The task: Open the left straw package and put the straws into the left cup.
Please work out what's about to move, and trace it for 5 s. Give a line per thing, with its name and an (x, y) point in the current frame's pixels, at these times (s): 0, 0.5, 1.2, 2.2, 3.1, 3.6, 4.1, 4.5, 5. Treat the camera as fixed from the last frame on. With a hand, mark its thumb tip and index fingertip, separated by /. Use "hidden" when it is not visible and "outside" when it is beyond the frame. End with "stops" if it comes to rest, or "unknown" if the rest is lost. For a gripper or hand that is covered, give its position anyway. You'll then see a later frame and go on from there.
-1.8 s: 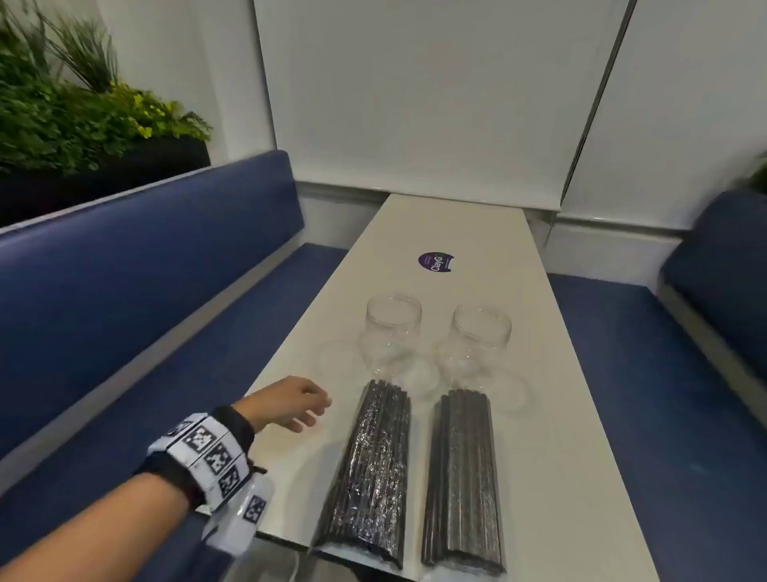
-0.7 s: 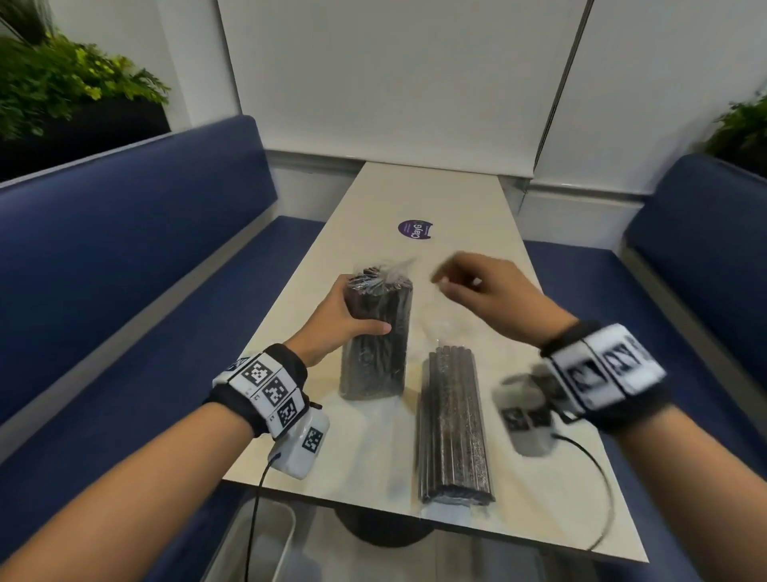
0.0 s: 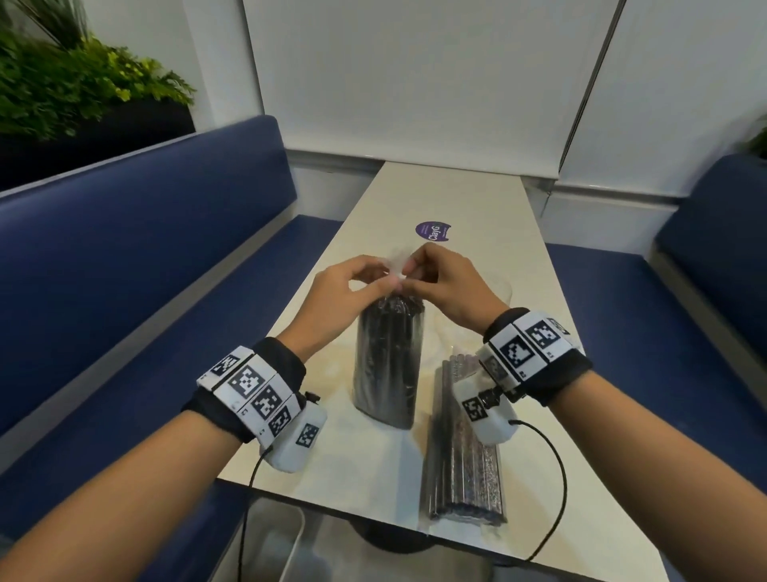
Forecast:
clear plastic straw bag: (389, 353) (391, 357) (383, 359) (394, 344) (397, 342) (395, 342) (392, 340) (398, 339) (388, 340)
left hand: (393, 275)/(392, 266) (395, 270)/(378, 255) (378, 269)/(376, 269) (394, 271)/(389, 281) (386, 265)/(383, 275) (374, 261)/(376, 269) (399, 252)/(399, 258) (400, 292)/(387, 247) (383, 277)/(393, 262)
right hand: (390, 285)/(404, 274) (406, 275)/(402, 278) (386, 296)/(401, 295) (393, 285)/(399, 288) (396, 277)/(398, 279) (386, 283)/(389, 276) (388, 272)/(385, 272) (414, 250)/(423, 244) (393, 321)/(426, 246)

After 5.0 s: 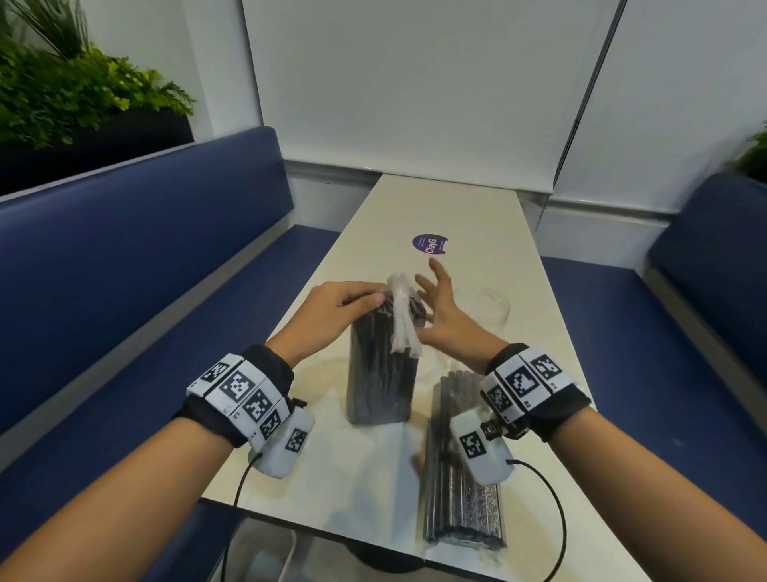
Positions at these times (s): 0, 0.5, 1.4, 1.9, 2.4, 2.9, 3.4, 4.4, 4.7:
bundle of thin black straws: (385, 360) (379, 356) (378, 355) (377, 354) (367, 321) (419, 245) (390, 289) (391, 301) (391, 301)
clear plastic straw bag: (385, 355) (379, 356) (377, 354) (376, 364) (368, 328) (423, 240) (395, 258) (411, 201) (411, 142)
left hand: (381, 294)/(392, 278) (388, 360)/(380, 323) (391, 369)/(370, 336) (388, 360)/(368, 329) (366, 298)/(331, 274) (365, 256)/(372, 244) (392, 251)/(387, 229) (388, 226)/(387, 224) (371, 160)/(365, 158)
right hand: (391, 338)/(425, 263) (371, 373)/(386, 327) (368, 389)/(384, 344) (371, 386)/(386, 342) (412, 325)/(399, 263) (414, 278)/(402, 245) (404, 252)/(411, 233) (438, 185)/(441, 175) (459, 121)/(491, 108)

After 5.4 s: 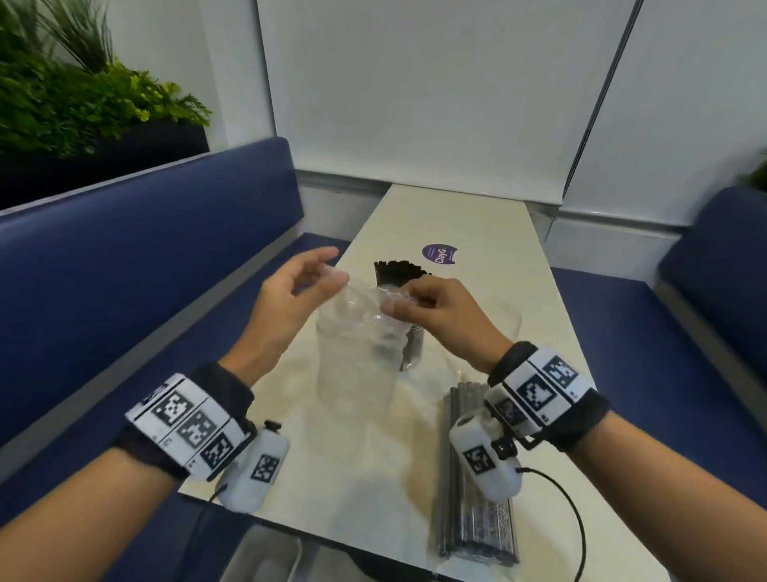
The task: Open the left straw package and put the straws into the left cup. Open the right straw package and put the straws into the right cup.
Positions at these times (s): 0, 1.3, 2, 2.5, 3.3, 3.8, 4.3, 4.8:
clear plastic straw bag: (358, 348) (421, 436) stops
bundle of thick black straws: (475, 474) (477, 432) (507, 439) (511, 441) (507, 445) (502, 442) (493, 441) (501, 437)
clear plastic straw bag: (475, 476) (477, 428) (507, 434) (511, 436) (507, 439) (502, 437) (493, 435) (501, 427)
left hand: (345, 277)/(339, 251) (384, 334)/(400, 334) (501, 355)/(505, 330) (503, 352)/(512, 331) (506, 352)/(500, 342) (496, 349)/(492, 340) (495, 345)/(493, 338) (506, 366)/(495, 325)
right hand: (382, 304)/(391, 313) (469, 385)/(500, 348) (521, 354)/(527, 339) (510, 345)/(509, 345) (509, 342)/(514, 348) (510, 335)/(512, 343) (506, 337)/(498, 333) (540, 288)/(560, 289)

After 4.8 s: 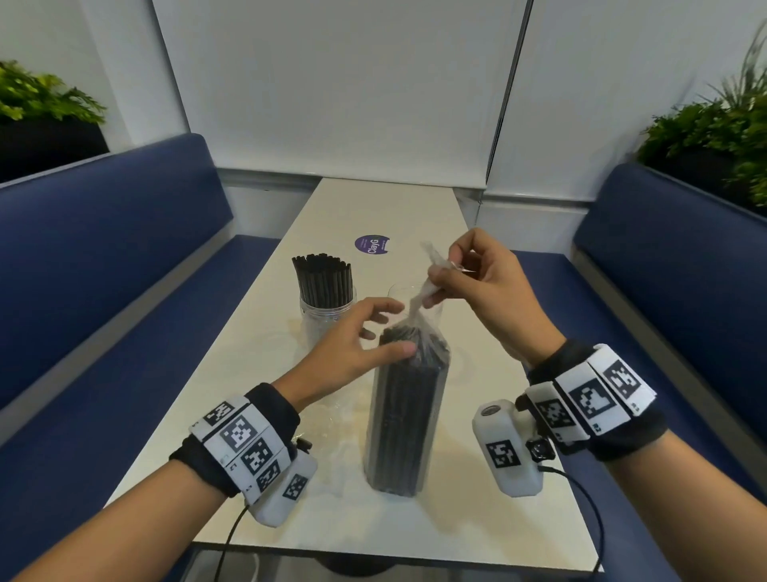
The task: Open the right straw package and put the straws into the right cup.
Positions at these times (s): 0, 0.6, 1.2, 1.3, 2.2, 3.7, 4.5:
bundle of thick black straws: (406, 413) (407, 411) (413, 411) (413, 412) (414, 411) (413, 399) (415, 399)
left hand: (414, 345)/(405, 307) (426, 358)/(397, 291) (434, 413)/(410, 356) (433, 425)/(409, 366) (431, 419)/(405, 358) (436, 432)/(405, 359) (435, 421)/(404, 350)
right hand: (434, 267)/(451, 265) (411, 397)/(440, 283) (402, 418)/(419, 359) (401, 429)/(417, 366) (409, 432)/(423, 370) (396, 435)/(419, 372) (398, 432)/(416, 370)

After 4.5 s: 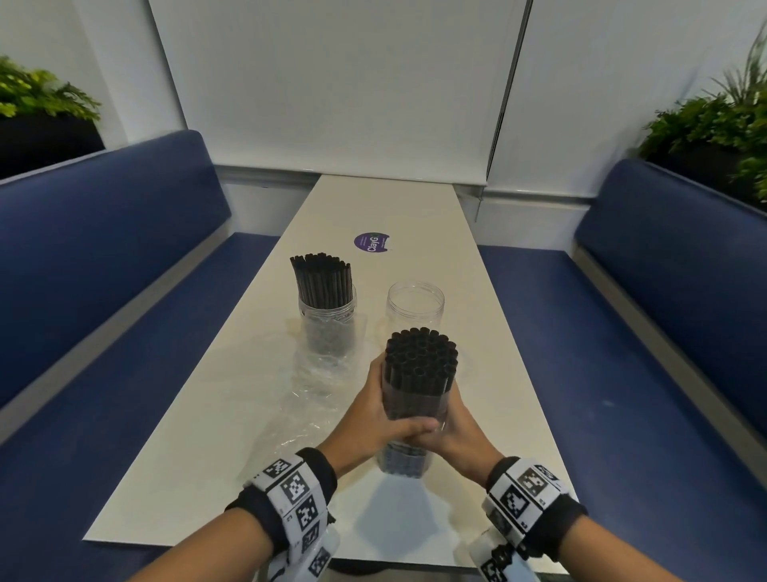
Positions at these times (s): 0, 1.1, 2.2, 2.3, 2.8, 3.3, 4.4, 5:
bundle of thick black straws: (416, 402) (448, 246) (421, 291) (423, 289) (420, 294) (422, 287) (420, 312) (423, 297)
clear plastic straw bag: (413, 420) (452, 244) (422, 278) (424, 275) (424, 270) (427, 262) (422, 287) (425, 272)
clear plastic cup: (413, 317) (413, 317) (413, 317) (413, 317) (417, 332) (415, 336) (420, 347) (417, 356)
left hand: (437, 426)/(404, 352) (441, 290)/(435, 230) (419, 239)/(424, 231) (421, 231)/(427, 228) (420, 210)/(422, 215) (439, 311)/(404, 260) (433, 279)/(421, 255) (439, 261)/(421, 231)
right hand: (399, 436)/(417, 373) (481, 217)/(453, 248) (440, 229)/(431, 228) (444, 223)/(435, 224) (408, 261)/(441, 227) (407, 256)/(430, 224) (416, 265)/(426, 234) (404, 329)/(417, 285)

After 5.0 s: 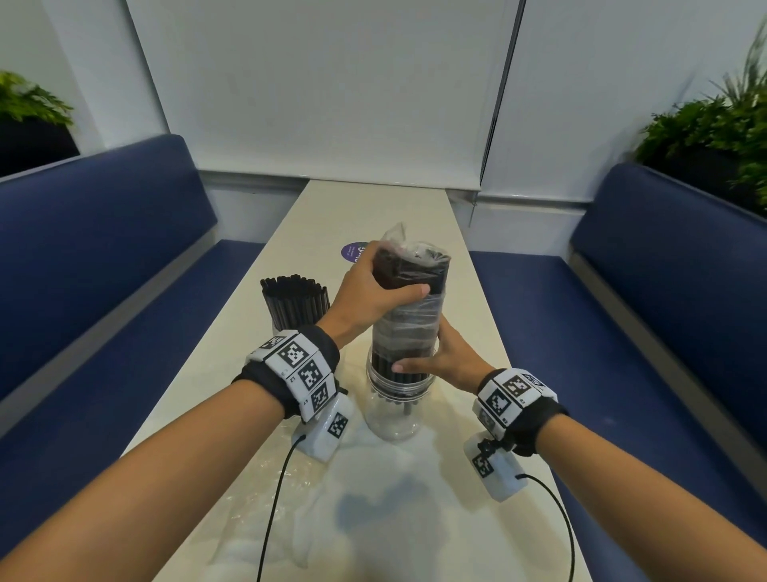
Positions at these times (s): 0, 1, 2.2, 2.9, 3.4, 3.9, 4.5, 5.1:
bundle of thick black straws: (406, 325) (406, 349) (411, 344) (408, 351) (410, 343) (413, 340) (415, 336) (412, 344)
clear plastic straw bag: (409, 298) (410, 318) (411, 311) (412, 302) (412, 297) (418, 289) (420, 282) (414, 289)
clear plastic cup: (398, 397) (397, 394) (409, 373) (401, 389) (406, 382) stops
left hand: (424, 286)/(404, 252) (415, 267)/(423, 269) (429, 322)/(403, 258) (423, 279)/(425, 277) (406, 253)/(413, 240) (419, 238)/(419, 221) (418, 243)/(416, 234) (409, 249)/(417, 254)
right hand: (385, 363)/(402, 309) (394, 367)/(405, 304) (414, 284)/(414, 289) (417, 280)/(423, 259) (431, 256)/(421, 275) (428, 254)/(424, 282) (441, 251)/(427, 245) (433, 261)/(424, 257)

